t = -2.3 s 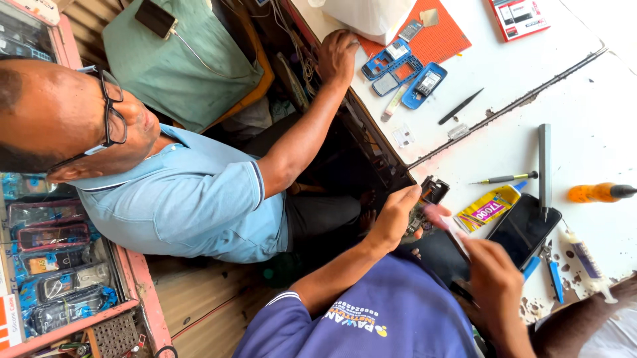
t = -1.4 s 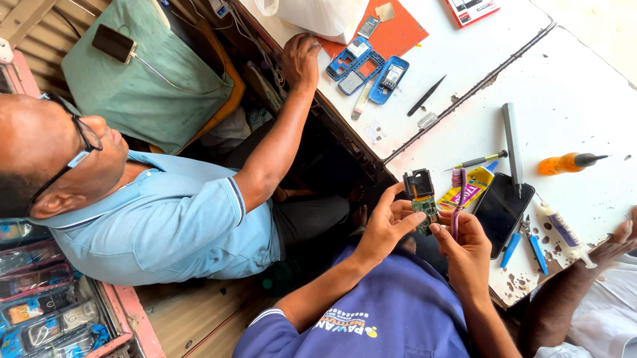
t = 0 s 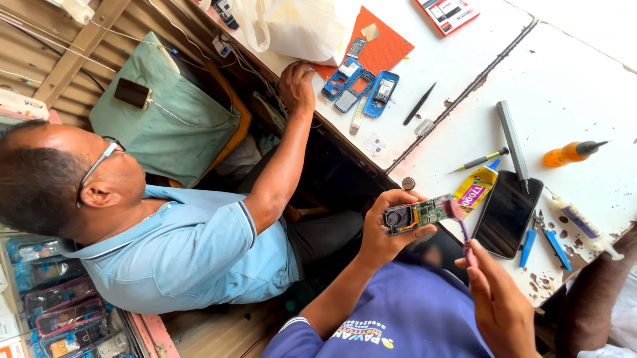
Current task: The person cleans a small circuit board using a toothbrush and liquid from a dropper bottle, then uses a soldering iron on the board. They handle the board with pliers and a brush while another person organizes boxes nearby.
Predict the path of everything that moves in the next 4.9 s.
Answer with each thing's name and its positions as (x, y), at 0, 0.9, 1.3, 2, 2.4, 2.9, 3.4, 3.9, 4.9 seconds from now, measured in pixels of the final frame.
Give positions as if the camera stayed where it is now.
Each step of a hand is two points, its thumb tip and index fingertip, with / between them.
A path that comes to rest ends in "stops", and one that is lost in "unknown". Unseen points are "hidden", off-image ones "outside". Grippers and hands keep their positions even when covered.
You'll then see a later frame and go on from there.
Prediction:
pink and purple toothbrush: (466, 239) (456, 236) (454, 259) (441, 244) (443, 218) (444, 219) (446, 218) (450, 235) (446, 247)
left hand: (433, 230)/(414, 200) (438, 234)/(421, 207) (437, 234)/(423, 208) (427, 216)/(410, 191) (435, 224)/(419, 198) stops
right hand: (470, 271)/(476, 242) (461, 279)/(462, 250) (457, 275)/(454, 242) (450, 270)/(445, 239) (455, 264)/(452, 233) (456, 261)/(451, 232) (458, 261)/(454, 233) (454, 260)/(454, 232) (454, 268)/(451, 238)

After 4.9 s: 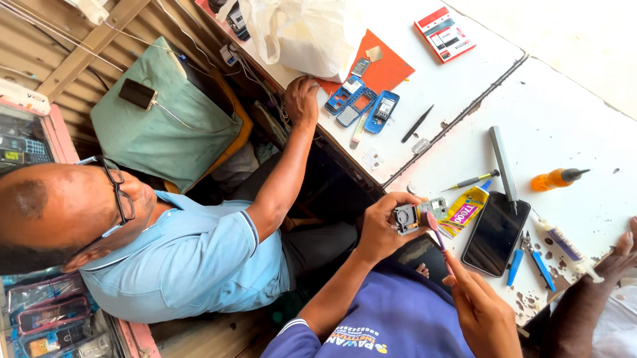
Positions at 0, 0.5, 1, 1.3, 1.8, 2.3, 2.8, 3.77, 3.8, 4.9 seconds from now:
small phone circuit board: (420, 215) (422, 213) (425, 213) (424, 214) (428, 223) (423, 218) (415, 219) (396, 211) (396, 211) (417, 225)
pink and purple toothbrush: (445, 251) (444, 249) (444, 249) (454, 239) (459, 237) (447, 233) (488, 206) (451, 182) stops
orange dropper bottle: (556, 179) (556, 179) (556, 179) (556, 179) (556, 179) (556, 179) (556, 179) (554, 165) (555, 164) (477, 257)
left hand: (430, 225)/(418, 201) (430, 223)/(419, 199) (434, 222)/(422, 199) (434, 226)/(422, 200) (440, 235)/(428, 206) (433, 229)/(419, 202) (425, 236)/(410, 208) (407, 223)/(394, 197) (407, 222)/(394, 197) (420, 245)/(414, 209)
right hand: (451, 273)/(448, 243) (450, 269)/(447, 239) (450, 267)/(447, 236) (459, 264)/(457, 232) (462, 273)/(464, 244) (455, 268)/(452, 238) (486, 229)/(493, 206) (541, 172)/(573, 162) (543, 171)/(572, 162) (496, 270)/(501, 240)

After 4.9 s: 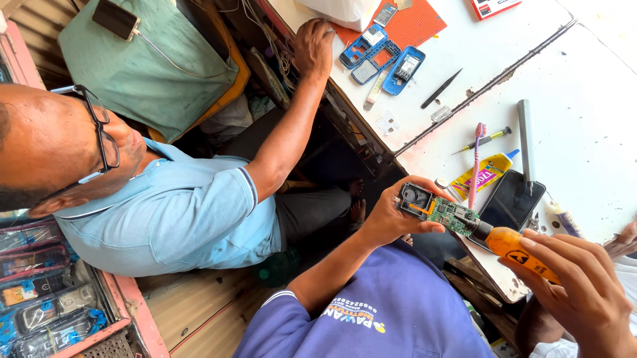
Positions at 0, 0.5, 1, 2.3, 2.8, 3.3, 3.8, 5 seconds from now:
small phone circuit board: (438, 209) (439, 209) (440, 211) (441, 211) (427, 193) (419, 211) (414, 213) (396, 242)
pink and purple toothbrush: (476, 167) (476, 167) (476, 167) (476, 167) (476, 167) (476, 167) (471, 154) (418, 261)
orange dropper bottle: (518, 250) (522, 248) (523, 248) (518, 243) (577, 193) (571, 158) (560, 157) (560, 157)
left hand: (438, 230)/(437, 192) (440, 231)/(436, 196) (440, 231)/(439, 193) (442, 232)/(443, 195) (431, 207)/(433, 170) (423, 222)/(427, 190) (415, 224)/(412, 191) (384, 260)/(388, 219)
right hand: (512, 263)/(527, 234) (515, 267)/(533, 235) (517, 266)/(537, 236) (512, 257)/(530, 230) (563, 202)/(603, 197) (555, 160)/(590, 153) (461, 169)/(481, 155) (451, 290)/(424, 260)

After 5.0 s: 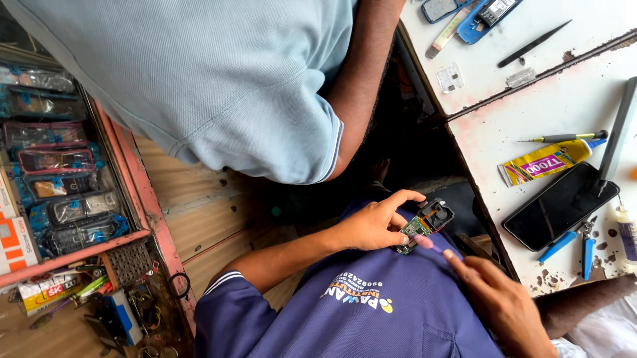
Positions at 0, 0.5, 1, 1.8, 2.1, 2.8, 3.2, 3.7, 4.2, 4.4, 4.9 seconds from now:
pink and purple toothbrush: (450, 257) (451, 252) (458, 248) (436, 244) (441, 243) (457, 256) (446, 260) (445, 246) (440, 245) (448, 251) (441, 258)
left hand: (405, 239)/(421, 198) (408, 244)/(415, 211) (405, 244)/(414, 212) stops
right hand: (468, 286)/(449, 251) (469, 282)/(448, 255) (468, 282)/(451, 253) (465, 281)/(442, 250) (463, 275)/(443, 249) (466, 276)/(449, 247) (476, 277)/(455, 251) (466, 278)/(443, 249) (466, 274)/(444, 247) (472, 272)/(448, 244) (467, 276)/(446, 246)

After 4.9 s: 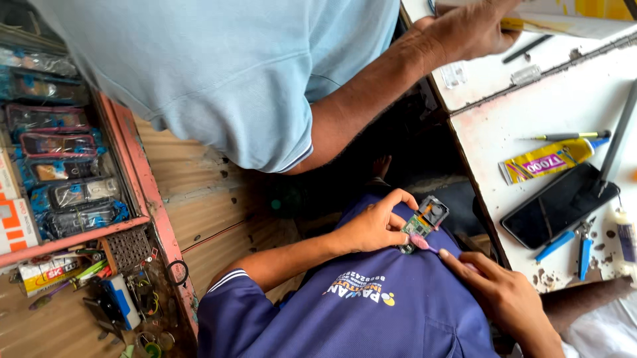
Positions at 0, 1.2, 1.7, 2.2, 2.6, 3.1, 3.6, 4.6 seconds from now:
pink and purple toothbrush: (445, 256) (444, 256) (449, 258) (459, 253) (445, 252) (457, 253) (461, 241) (437, 246)

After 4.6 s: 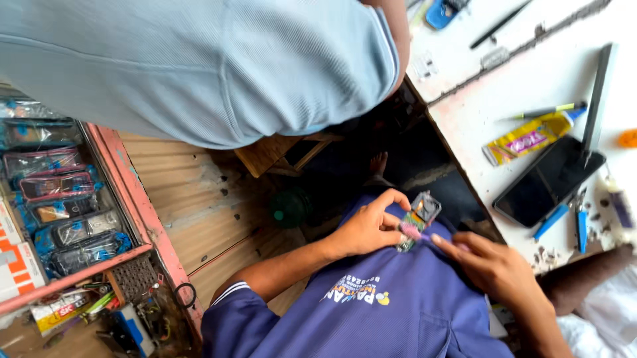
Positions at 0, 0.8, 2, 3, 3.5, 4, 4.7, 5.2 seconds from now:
small phone circuit board: (417, 220) (419, 224) (416, 226) (450, 175) (490, 170) (489, 166) (491, 173) (496, 170)
pink and purple toothbrush: (438, 241) (455, 235) (439, 249) (543, 234) (516, 221) (478, 211) (482, 218) (486, 215)
left hand: (406, 237)/(407, 210) (405, 243)/(409, 214) (407, 241)/(408, 215) (444, 210)/(435, 151) (475, 204)/(472, 150) (475, 197)/(467, 152) (473, 200)/(469, 156) (475, 196)/(476, 155)
right hand: (468, 260)/(444, 238) (468, 261)/(446, 242) (469, 267)/(445, 245) (534, 244)/(547, 229) (504, 236)/(521, 214) (486, 227)/(495, 201) (495, 230)/(501, 207) (496, 233)/(500, 206)

